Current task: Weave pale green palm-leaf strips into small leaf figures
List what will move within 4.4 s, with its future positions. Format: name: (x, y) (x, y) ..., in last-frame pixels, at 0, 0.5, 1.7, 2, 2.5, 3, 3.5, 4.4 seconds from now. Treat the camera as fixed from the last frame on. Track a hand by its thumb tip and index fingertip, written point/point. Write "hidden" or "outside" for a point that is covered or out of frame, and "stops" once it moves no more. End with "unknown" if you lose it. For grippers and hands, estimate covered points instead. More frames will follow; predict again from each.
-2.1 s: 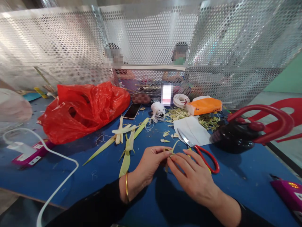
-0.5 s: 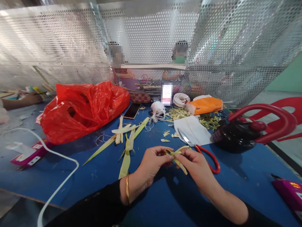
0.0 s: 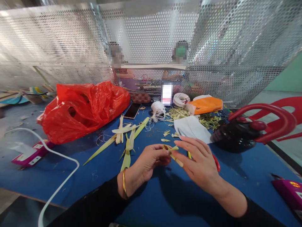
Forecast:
left hand: (171, 153)/(172, 151) (175, 157)/(174, 155) (178, 157)/(179, 157) (176, 161)/(178, 155) (175, 163)/(181, 159) (178, 159)/(180, 161) (172, 148)/(172, 154) (173, 150)/(173, 154)
right hand: (181, 154)/(172, 152) (178, 156)/(175, 157) (175, 154)/(176, 157) (174, 154)/(176, 157) (175, 153)/(177, 158) (178, 151)/(179, 154) (176, 154)/(175, 151) (175, 155)/(171, 155)

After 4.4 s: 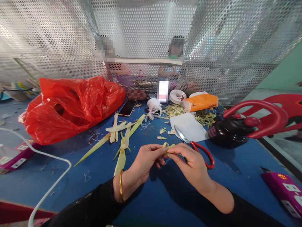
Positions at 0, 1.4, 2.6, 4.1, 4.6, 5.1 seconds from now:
small pale green palm-leaf weaving: (167, 148) (169, 150) (170, 154) (170, 151) (171, 156) (174, 160)
left hand: (169, 148)/(169, 152) (169, 154)/(173, 149) (165, 158)/(175, 158) (167, 154)/(171, 149) (171, 160)/(177, 160) (176, 165)/(181, 165)
right hand: (171, 154)/(167, 154) (170, 151)/(173, 149) (171, 152)/(171, 153) (172, 152)/(175, 159) (172, 150)/(173, 150) (175, 147)/(177, 153)

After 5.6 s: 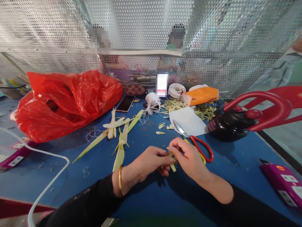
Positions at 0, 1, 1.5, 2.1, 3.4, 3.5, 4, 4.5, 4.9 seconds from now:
small pale green palm-leaf weaving: (172, 159) (169, 149) (165, 144) (163, 143) (167, 147) (168, 149) (168, 151) (169, 156) (171, 157)
left hand: (178, 160)/(172, 166) (173, 149)/(170, 157) (167, 141)/(168, 149) (167, 141)/(166, 142) (172, 147)/(172, 146) (173, 149)/(173, 148) (174, 153)/(173, 156) (174, 157)/(174, 163) (175, 157)/(173, 168)
right hand: (170, 147)/(171, 152) (173, 142)/(174, 148) (161, 153)/(161, 158) (162, 163)/(165, 173) (170, 143)/(171, 147) (171, 142)/(172, 147) (169, 146)/(170, 146) (170, 147)/(171, 153) (170, 145)/(172, 151)

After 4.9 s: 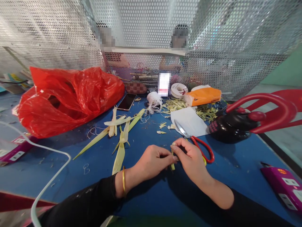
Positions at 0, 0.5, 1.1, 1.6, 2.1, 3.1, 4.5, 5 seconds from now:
small pale green palm-leaf weaving: (172, 157) (166, 145) (166, 146) (166, 140) (168, 144) (172, 153) (168, 147) (169, 150)
left hand: (176, 157)/(174, 167) (168, 138)/(167, 152) (170, 143)/(168, 150) (167, 139)/(168, 144) (173, 146)/(171, 145) (177, 152)/(175, 156) (169, 148)/(170, 149) (169, 154)/(173, 141)
right hand: (171, 145)/(173, 151) (167, 149)/(170, 156) (170, 150)/(173, 160) (170, 144)/(167, 154) (164, 154)/(166, 167) (173, 144)/(176, 151) (169, 153)/(173, 163) (171, 147)/(172, 148)

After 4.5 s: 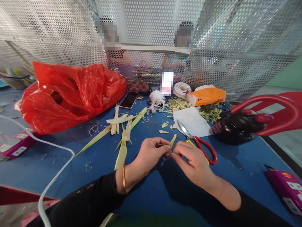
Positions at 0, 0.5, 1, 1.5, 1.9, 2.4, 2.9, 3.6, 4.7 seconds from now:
small pale green palm-leaf weaving: (171, 147) (172, 149) (172, 149) (175, 149) (173, 148) (173, 152) (175, 156) (175, 153) (168, 142)
left hand: (172, 147)/(173, 149) (172, 153)/(176, 141) (169, 155)/(174, 136) (174, 151)/(175, 134) (175, 145)/(175, 148) (179, 153)/(175, 158) (178, 157)/(177, 163) (179, 152)/(175, 160) (174, 142)/(171, 148)
right hand: (172, 152)/(176, 163) (174, 147)/(175, 147) (174, 151)/(172, 153) (176, 147)/(174, 149) (175, 142)/(175, 147) (176, 144)/(174, 145) (176, 146)/(177, 152) (176, 144)/(175, 147) (174, 142)/(174, 147)

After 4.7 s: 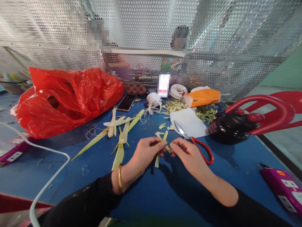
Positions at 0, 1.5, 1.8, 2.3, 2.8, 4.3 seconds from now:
small pale green palm-leaf weaving: (164, 143) (166, 146) (169, 150) (170, 155) (169, 149) (172, 159)
left hand: (169, 143)/(167, 149) (169, 142)/(169, 148) (174, 149)/(172, 154) (174, 155)/(172, 160) (171, 145)/(172, 148) (175, 159)/(175, 164)
right hand: (170, 144)/(171, 148) (172, 143)/(172, 152) (171, 143)/(173, 150) (172, 145)/(176, 152) (172, 145)/(168, 146) (172, 148)/(173, 154)

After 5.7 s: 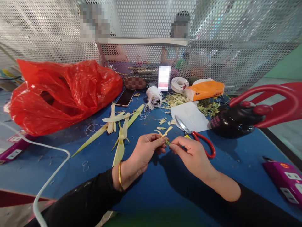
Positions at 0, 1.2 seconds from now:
right hand: (170, 144)/(172, 153) (171, 142)/(171, 144)

